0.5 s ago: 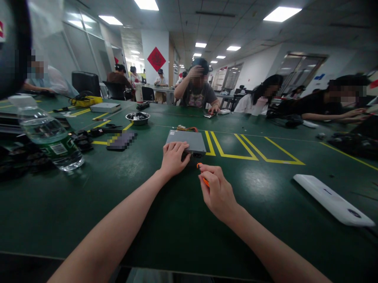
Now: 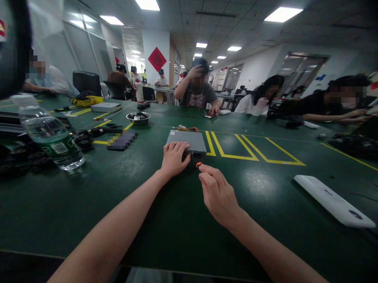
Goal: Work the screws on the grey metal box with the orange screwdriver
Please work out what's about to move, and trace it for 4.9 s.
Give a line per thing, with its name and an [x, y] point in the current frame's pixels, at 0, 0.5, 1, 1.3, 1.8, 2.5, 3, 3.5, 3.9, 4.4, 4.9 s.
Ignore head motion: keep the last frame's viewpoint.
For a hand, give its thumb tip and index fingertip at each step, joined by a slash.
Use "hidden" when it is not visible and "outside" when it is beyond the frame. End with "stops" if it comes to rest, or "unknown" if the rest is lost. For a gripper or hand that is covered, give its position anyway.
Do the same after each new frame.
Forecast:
orange and black screwdriver: [200, 167] [198, 169] [201, 169] [198, 170] [209, 173] [215, 170] stops
right hand: [204, 181]/[196, 176] [202, 182]/[194, 176] [200, 181]/[197, 172] [199, 183]/[190, 178] [212, 184]/[207, 178] [219, 179]/[214, 174] [217, 179]/[213, 170] [220, 180]/[211, 170] [215, 179]/[212, 170] [213, 178]/[217, 167] [215, 178]/[218, 167]

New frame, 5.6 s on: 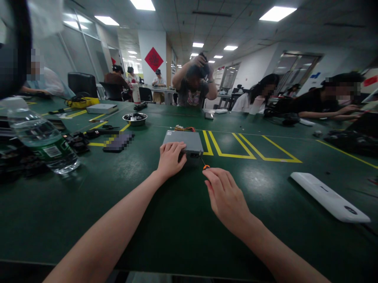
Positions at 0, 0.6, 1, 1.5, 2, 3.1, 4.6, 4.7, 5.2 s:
right hand: [211, 182]/[203, 172] [215, 180]/[207, 172] [213, 179]/[208, 171] [214, 180]/[207, 172] [215, 181]/[207, 170] [212, 181]/[205, 170] [213, 176]/[214, 167] [216, 176]/[213, 168] [216, 178]/[208, 171]

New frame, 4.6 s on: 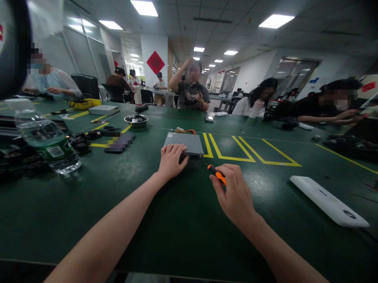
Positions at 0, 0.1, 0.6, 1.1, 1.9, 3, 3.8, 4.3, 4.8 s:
orange and black screwdriver: [213, 170] [212, 170] [211, 170] [209, 171] [202, 171] [194, 169] stops
right hand: [214, 178]/[215, 169] [217, 178]/[213, 170] [216, 180]/[208, 173] [211, 182]/[207, 174] [205, 183]/[199, 178] [196, 182]/[191, 177] [195, 182]/[198, 177] [196, 182]/[193, 180] [199, 181]/[194, 177]

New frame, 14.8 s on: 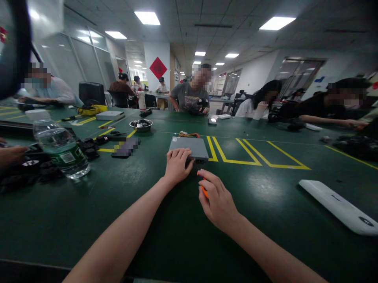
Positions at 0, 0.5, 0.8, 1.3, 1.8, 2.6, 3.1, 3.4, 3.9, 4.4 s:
orange and black screwdriver: [200, 176] [201, 176] [218, 176] [216, 175] [222, 173] [229, 168] [214, 177] stops
right hand: [201, 189]/[197, 184] [206, 192]/[200, 191] [221, 188]/[218, 188] [219, 188]/[216, 187] [224, 179]/[225, 174] [233, 169]/[239, 165] [212, 188]/[213, 186] [215, 190]/[208, 186] [214, 191]/[208, 186] [213, 189]/[212, 179]

